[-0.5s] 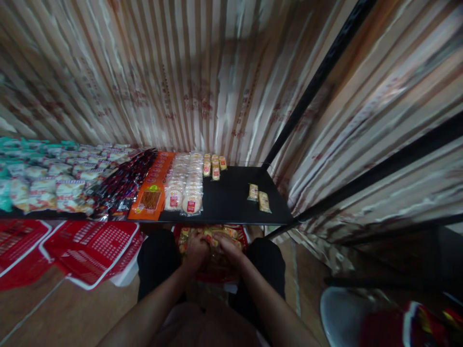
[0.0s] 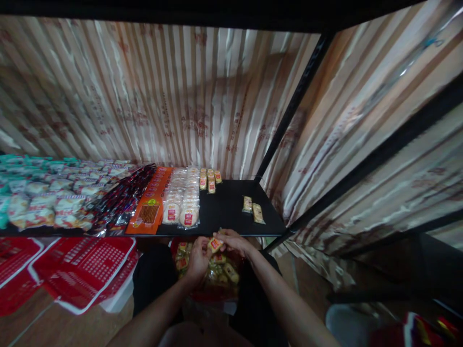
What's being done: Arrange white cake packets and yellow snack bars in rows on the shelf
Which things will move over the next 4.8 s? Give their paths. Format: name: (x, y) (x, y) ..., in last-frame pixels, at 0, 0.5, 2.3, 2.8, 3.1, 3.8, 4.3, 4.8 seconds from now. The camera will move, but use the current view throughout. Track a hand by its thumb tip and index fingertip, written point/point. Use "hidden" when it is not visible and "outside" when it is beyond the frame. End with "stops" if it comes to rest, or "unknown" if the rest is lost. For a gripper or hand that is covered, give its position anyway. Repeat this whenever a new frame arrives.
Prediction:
yellow snack packet with red label: (215, 244) (215, 221) (205, 187) stops
left hand: (209, 248)/(210, 243) (210, 229)/(211, 226) (212, 194)/(211, 191) unknown
right hand: (213, 233)/(216, 241) (214, 219)/(217, 221) (209, 195)/(205, 190) (203, 199)/(199, 193) unknown

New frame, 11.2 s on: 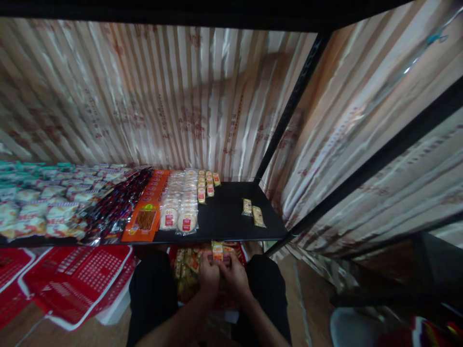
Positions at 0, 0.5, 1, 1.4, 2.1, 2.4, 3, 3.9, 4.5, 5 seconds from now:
yellow snack packet with red label: (218, 253) (217, 226) (215, 208) (215, 199) (212, 191) (211, 190) (210, 191) stops
left hand: (213, 261)/(213, 254) (212, 235)/(214, 230) (214, 216)/(214, 212) (215, 205)/(213, 201) (211, 202)/(210, 196) (211, 200)/(210, 196) (211, 202)/(212, 197) (213, 252)/(219, 251) unknown
right hand: (220, 260)/(221, 259) (220, 234)/(220, 233) (219, 216)/(218, 214) (217, 205)/(218, 200) (215, 196)/(215, 192) (214, 196)/(215, 192) (215, 198)/(216, 194) (217, 251)/(210, 245) (216, 275)/(211, 274) (217, 275)/(212, 274)

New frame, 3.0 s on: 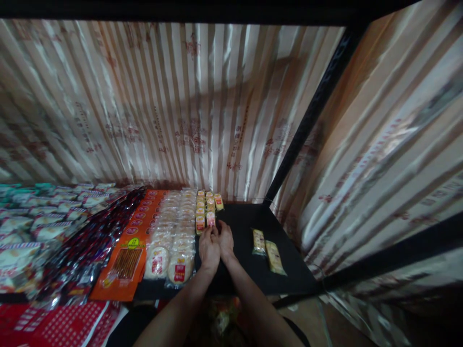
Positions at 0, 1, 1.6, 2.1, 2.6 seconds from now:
left hand: (212, 235)/(213, 228) (214, 319)/(223, 316) unknown
right hand: (216, 228)/(218, 221) (219, 314)/(211, 302) (218, 346)/(212, 343) outside outside

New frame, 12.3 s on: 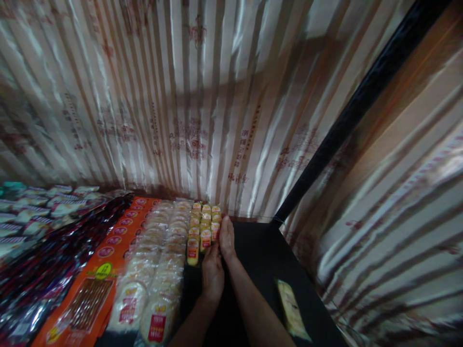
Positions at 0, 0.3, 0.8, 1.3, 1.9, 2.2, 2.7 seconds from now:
yellow snack packet with red label: (192, 252) (192, 252) (192, 245) (194, 240) stops
left hand: (217, 254)/(221, 242) (214, 261)/(219, 249) (205, 271)/(194, 253) (207, 264)/(199, 246) (207, 261)/(200, 243) (207, 263)/(204, 244) (218, 254)/(221, 242)
right hand: (226, 218)/(220, 215) (222, 229)/(227, 220) (203, 241)/(219, 226) (206, 236)/(220, 224) (207, 233)/(221, 222) (220, 230)/(228, 224) (233, 207)/(227, 202)

